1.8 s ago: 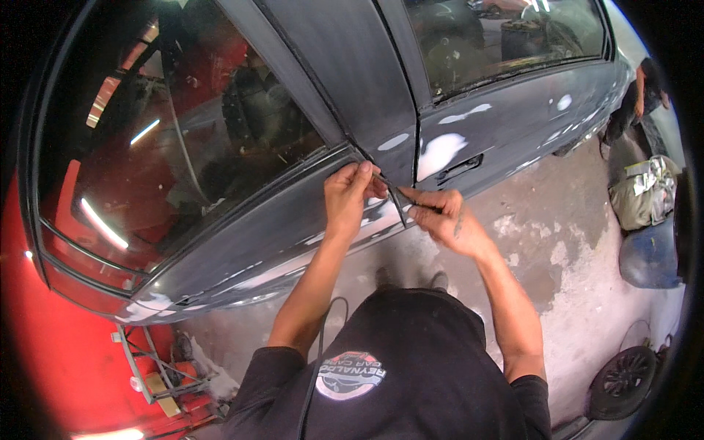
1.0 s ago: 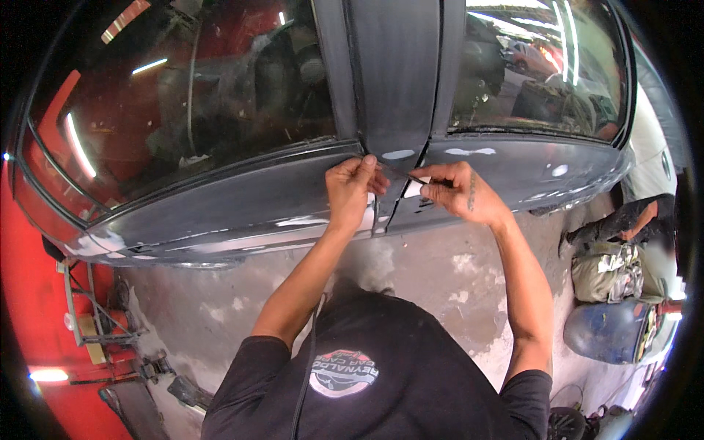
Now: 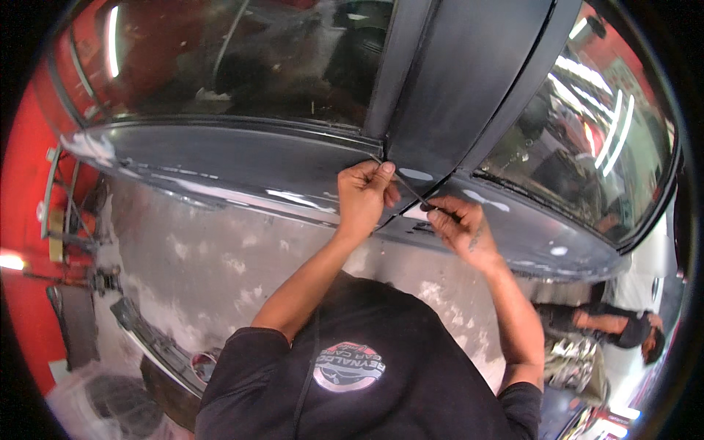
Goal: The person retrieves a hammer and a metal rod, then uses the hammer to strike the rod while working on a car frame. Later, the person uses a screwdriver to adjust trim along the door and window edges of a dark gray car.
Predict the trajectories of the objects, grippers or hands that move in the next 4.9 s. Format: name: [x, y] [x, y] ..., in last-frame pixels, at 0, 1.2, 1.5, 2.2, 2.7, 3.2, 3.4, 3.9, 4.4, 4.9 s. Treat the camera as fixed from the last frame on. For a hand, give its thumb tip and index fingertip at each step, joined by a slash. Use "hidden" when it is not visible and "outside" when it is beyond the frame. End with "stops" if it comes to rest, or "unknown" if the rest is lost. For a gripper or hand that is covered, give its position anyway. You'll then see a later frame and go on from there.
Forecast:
right hand: [431, 216]/[428, 209] [422, 204]/[415, 198] [419, 206]/[410, 198] [419, 204]/[411, 199] [416, 201]/[414, 200] [419, 202]/[418, 195] [420, 203]/[418, 194] [422, 204]/[422, 195] [420, 203]/[420, 199] [420, 202]/[421, 201]

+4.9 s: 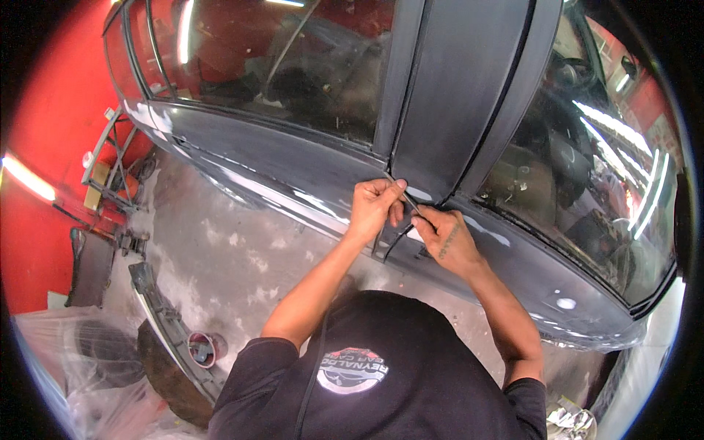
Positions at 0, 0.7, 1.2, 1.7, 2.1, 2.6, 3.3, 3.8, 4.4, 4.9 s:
flathead screwdriver: [412, 203] [412, 203] [410, 203] [413, 205] [417, 213] [404, 217] [408, 210] [404, 208] [396, 207] [393, 204]
left hand: [402, 181]/[402, 201] [405, 181]/[402, 204] [404, 182]/[400, 204] [406, 184]/[403, 205] [414, 194]/[410, 216] [394, 192]/[405, 210] [394, 182]/[402, 207] [393, 182]/[399, 206] [383, 178]/[391, 200] [384, 179]/[389, 201]
right hand: [416, 219]/[419, 220] [418, 219]/[421, 222] [415, 216]/[418, 221] [417, 216]/[418, 220] [425, 232]/[427, 229] [414, 240]/[413, 238] [417, 225]/[412, 228] [413, 231]/[410, 222] [400, 228]/[400, 224] [399, 228]/[399, 227]

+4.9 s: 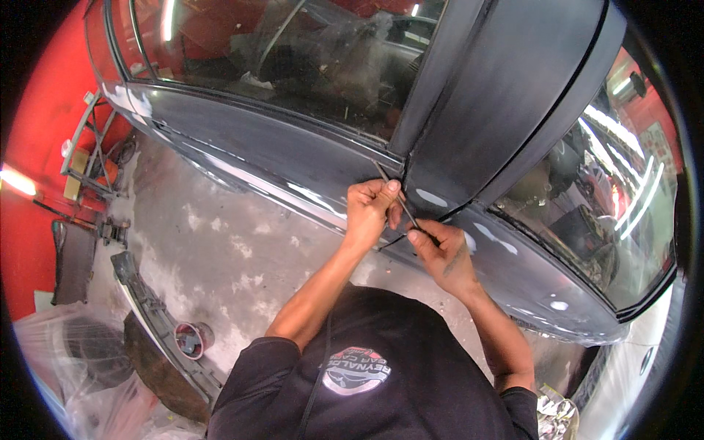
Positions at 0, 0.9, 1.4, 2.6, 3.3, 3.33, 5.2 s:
flathead screwdriver: [405, 208] [420, 228] [422, 235] [441, 284] [421, 317] [421, 315] [259, 258]
left hand: [396, 179]/[400, 203] [412, 202]/[411, 227] [399, 172]/[379, 156] [385, 171]/[376, 153] [377, 213]/[391, 170] [377, 214]/[391, 169] [233, 302]/[235, 298]
right hand: [411, 234]/[410, 232] [428, 256]/[427, 249] [422, 266]/[423, 252] [443, 303]/[445, 295] [427, 331]/[426, 319] [426, 331]/[425, 318] [272, 262]/[272, 260]

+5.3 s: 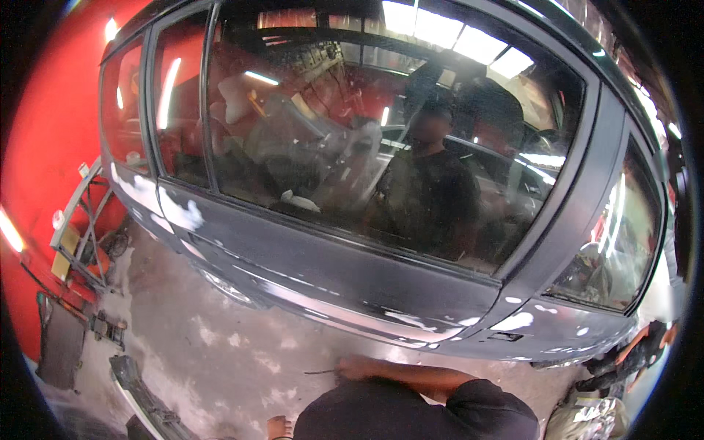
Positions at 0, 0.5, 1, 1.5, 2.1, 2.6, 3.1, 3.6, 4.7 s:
flathead screwdriver: [330, 372] [312, 357] [310, 345] [329, 348] [332, 358] [326, 358] [318, 357] [315, 359] [279, 342]
left hand: [288, 420]/[285, 417] [276, 391]/[274, 387] [241, 332]/[246, 335] [271, 350]/[274, 349] [282, 379]/[285, 377] [276, 379]/[279, 379] [280, 391]/[283, 387] [276, 398]/[279, 394] [253, 362]/[258, 361]
right hand: [343, 373]/[338, 371] [323, 360]/[320, 359] [313, 357]/[314, 353] [329, 361]/[329, 358] [333, 366]/[334, 365] [330, 365]/[329, 363] [325, 363]/[324, 363] [322, 364]/[318, 363] [281, 351]/[292, 354]

